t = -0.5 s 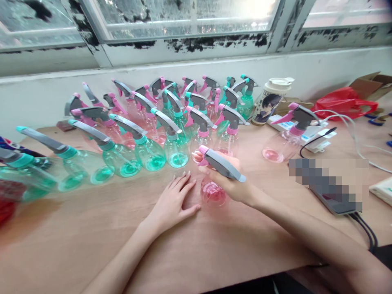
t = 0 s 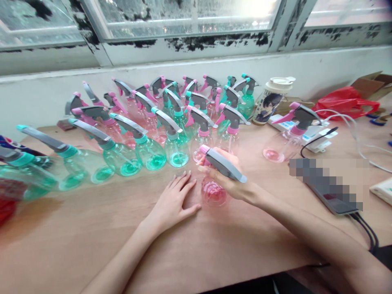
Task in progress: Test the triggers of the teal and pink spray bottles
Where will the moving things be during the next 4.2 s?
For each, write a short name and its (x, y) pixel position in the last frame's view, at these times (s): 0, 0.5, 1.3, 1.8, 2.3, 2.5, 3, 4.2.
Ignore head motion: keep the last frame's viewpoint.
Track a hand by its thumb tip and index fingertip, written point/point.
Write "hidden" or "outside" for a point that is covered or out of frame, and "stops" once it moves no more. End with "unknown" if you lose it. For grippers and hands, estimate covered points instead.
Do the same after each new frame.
right hand: (199, 169)/(203, 167) (199, 171)/(199, 166) (203, 171)/(196, 160) (199, 170)/(200, 163) (199, 171)/(208, 176) (200, 171)/(199, 163) (202, 170)/(200, 162) (200, 169)/(205, 173)

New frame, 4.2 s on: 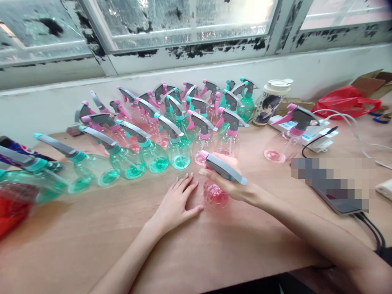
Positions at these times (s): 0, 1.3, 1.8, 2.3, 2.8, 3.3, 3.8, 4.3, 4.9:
pink spray bottle: (217, 182) (262, 162) (252, 140) (253, 137) stops
pink spray bottle: (285, 139) (285, 139) (285, 139) (285, 139) (282, 136) (293, 137) (236, 178) (212, 200) (216, 194)
left hand: (201, 207)/(198, 183) (198, 203)/(198, 182) (197, 202)/(197, 181) (194, 200)/(196, 180) (193, 197)/(196, 177) (191, 195)/(195, 176) (203, 203)/(202, 181) (214, 222)/(206, 190) (212, 221)/(203, 183)
right hand: (201, 170)/(206, 174) (260, 168)/(267, 149) (250, 141)/(256, 129) (263, 144)/(267, 134) (282, 131)/(291, 126) (292, 127)/(290, 132) (229, 176)/(228, 162) (201, 212)/(207, 193) (215, 191)/(197, 177)

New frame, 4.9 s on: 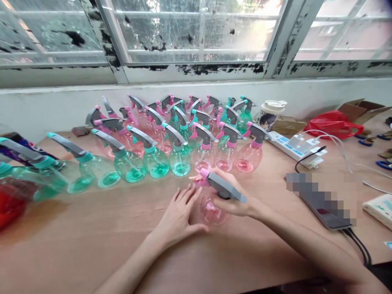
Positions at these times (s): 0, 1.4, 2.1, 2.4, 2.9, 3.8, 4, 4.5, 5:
pink spray bottle: (216, 202) (227, 184) (228, 183) stops
left hand: (210, 230)/(203, 191) (202, 214)/(196, 188) stops
right hand: (215, 199)/(200, 184) (217, 176)/(215, 170) (214, 180)/(213, 169) (213, 178)/(219, 176) (217, 179)/(216, 171) (217, 179)/(214, 172) (217, 180)/(210, 165) (216, 176)/(219, 179) (219, 176)/(214, 171)

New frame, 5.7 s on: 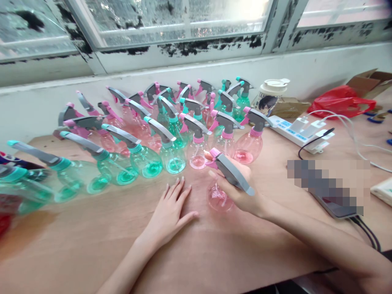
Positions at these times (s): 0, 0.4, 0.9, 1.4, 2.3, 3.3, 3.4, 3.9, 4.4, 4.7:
pink spray bottle: (222, 185) (223, 186) (224, 189) (223, 188) (223, 188) (223, 188) (223, 187) (220, 186) (259, 180) (276, 157)
left hand: (199, 215)/(191, 187) (199, 214)/(191, 187) (199, 214)/(191, 187) (199, 214)/(191, 186) (199, 214)/(192, 187) (199, 214)/(192, 187) (199, 214)/(191, 187) (196, 209)/(189, 186) (191, 202)/(188, 182) (190, 200)/(188, 181)
right hand: (213, 174)/(206, 163) (210, 177)/(211, 178) (209, 179)/(215, 181) (210, 182)/(208, 174) (210, 179)/(223, 188) (207, 192)/(208, 164) (205, 198)/(208, 163) (215, 192)/(215, 171) (280, 182)/(280, 175) (294, 151)/(293, 147)

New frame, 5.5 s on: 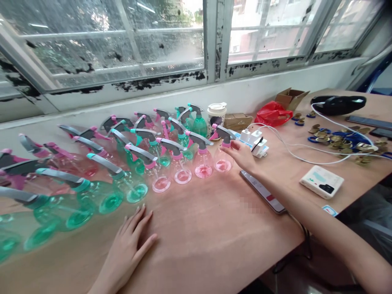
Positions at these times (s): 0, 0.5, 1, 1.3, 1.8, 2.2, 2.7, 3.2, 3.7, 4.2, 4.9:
pink spray bottle: (224, 152) (222, 153) (220, 159) stops
teal spray bottle: outside outside outside outside outside outside (130, 277) (184, 230) (175, 227) (175, 230) (177, 227)
left hand: (153, 234)/(152, 212) (151, 247)/(150, 221) outside/(66, 290) outside outside outside outside (194, 260)/(178, 233) (164, 260)/(157, 224) (161, 258)/(158, 225) (160, 257)/(157, 225)
right hand: (220, 147)/(222, 146) (224, 156)/(229, 143) (202, 206)/(206, 199) (146, 258)/(150, 252) outside/(133, 290) outside/(137, 292) outside/(92, 264) (157, 244)/(146, 223) (153, 234)/(128, 232) (137, 237)/(141, 233) (143, 233)/(135, 224)

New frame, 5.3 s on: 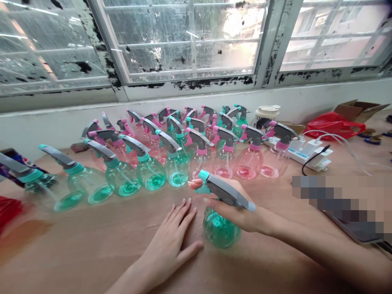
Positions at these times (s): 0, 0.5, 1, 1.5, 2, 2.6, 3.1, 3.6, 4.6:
right hand: (207, 202)/(195, 190) (206, 202)/(200, 195) (207, 204)/(198, 192) (208, 203)/(197, 187) (209, 203)/(196, 189) (208, 203)/(200, 198) (209, 203)/(198, 189) (208, 203)/(196, 185) (209, 202)/(209, 202)

